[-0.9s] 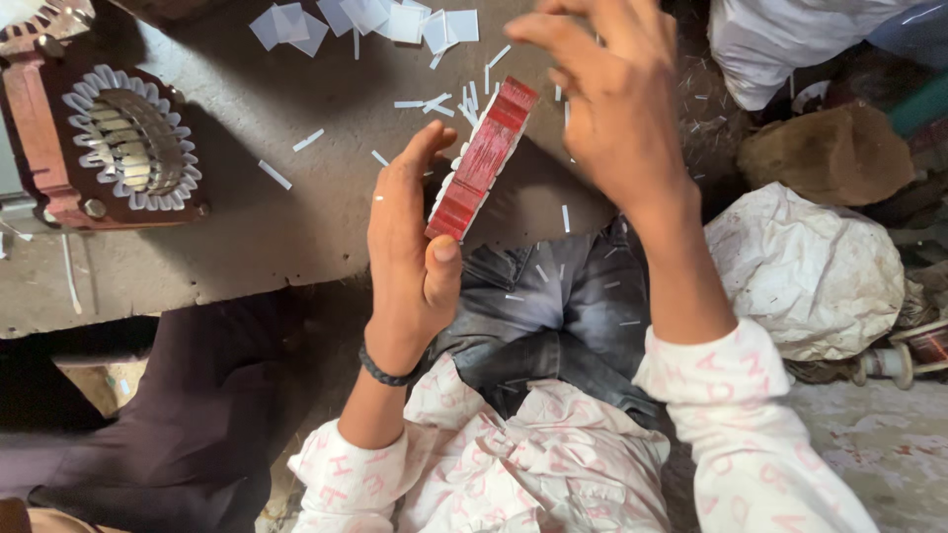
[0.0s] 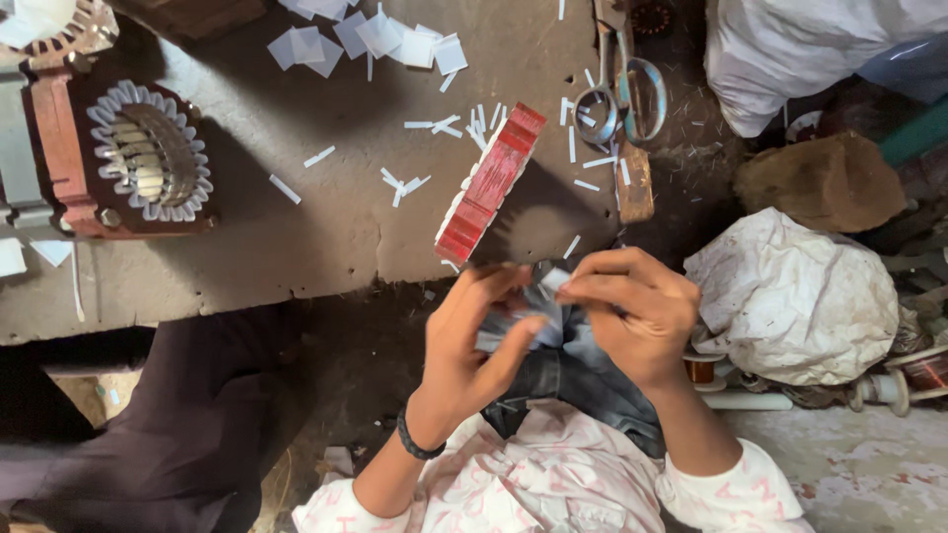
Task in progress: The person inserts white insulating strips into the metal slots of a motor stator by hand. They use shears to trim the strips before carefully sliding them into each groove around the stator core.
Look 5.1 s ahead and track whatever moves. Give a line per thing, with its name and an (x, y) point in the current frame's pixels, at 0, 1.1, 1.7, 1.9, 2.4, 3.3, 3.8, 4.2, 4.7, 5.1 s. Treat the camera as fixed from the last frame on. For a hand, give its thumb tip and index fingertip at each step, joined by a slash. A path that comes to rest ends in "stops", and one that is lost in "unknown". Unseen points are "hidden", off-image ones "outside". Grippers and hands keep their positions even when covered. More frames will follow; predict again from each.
red stator core: (490, 184) (490, 184) (494, 176) (518, 131) (507, 131) (487, 171) stops
white insulating paper piece: (555, 280) (526, 313) (532, 215) (526, 167) (527, 175) hidden hidden hidden hidden hidden
white insulating paper piece: (381, 34) (381, 34) (381, 34) (381, 34) (381, 34) (381, 34) (374, 136) (357, 238) (432, 306) (505, 293)
left hand: (536, 321)/(518, 285) (518, 319)/(521, 320) (457, 249)/(430, 174) (499, 189)/(483, 134) (466, 180)/(480, 128) (364, 113)/(358, 53) (404, 196)/(374, 156) (371, 273)/(366, 261) (416, 308)/(404, 299) (501, 300)/(492, 289)
right hand: (574, 287)/(573, 279) (550, 309)/(535, 295) (543, 213)/(549, 205) (538, 172)/(542, 161) (534, 183)/(547, 158) (539, 131)/(575, 135) (557, 128)/(582, 134) (546, 221)/(567, 217) (474, 330)/(476, 288) (517, 289)/(528, 277)

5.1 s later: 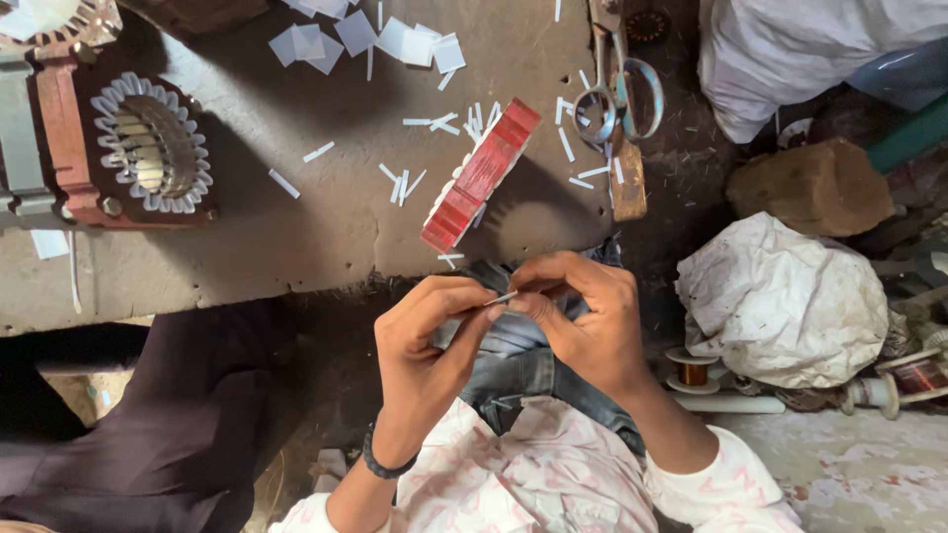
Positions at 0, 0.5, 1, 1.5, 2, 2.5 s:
red stator core: (480, 175) (480, 175) (480, 175) (491, 175) (502, 148) (502, 154)
white insulating paper piece: (502, 299) (525, 306) (520, 325) (515, 196) (524, 179) (517, 179)
left hand: (498, 306)/(489, 295) (514, 316)/(514, 300) (508, 319)/(513, 323) (459, 234)/(430, 140) (487, 189)/(451, 106) (479, 198)/(459, 117)
right hand: (514, 295)/(524, 283) (556, 292)/(545, 289) (535, 319)/(525, 304) (524, 198)/(531, 190) (528, 197)/(543, 167) (518, 166)/(559, 145)

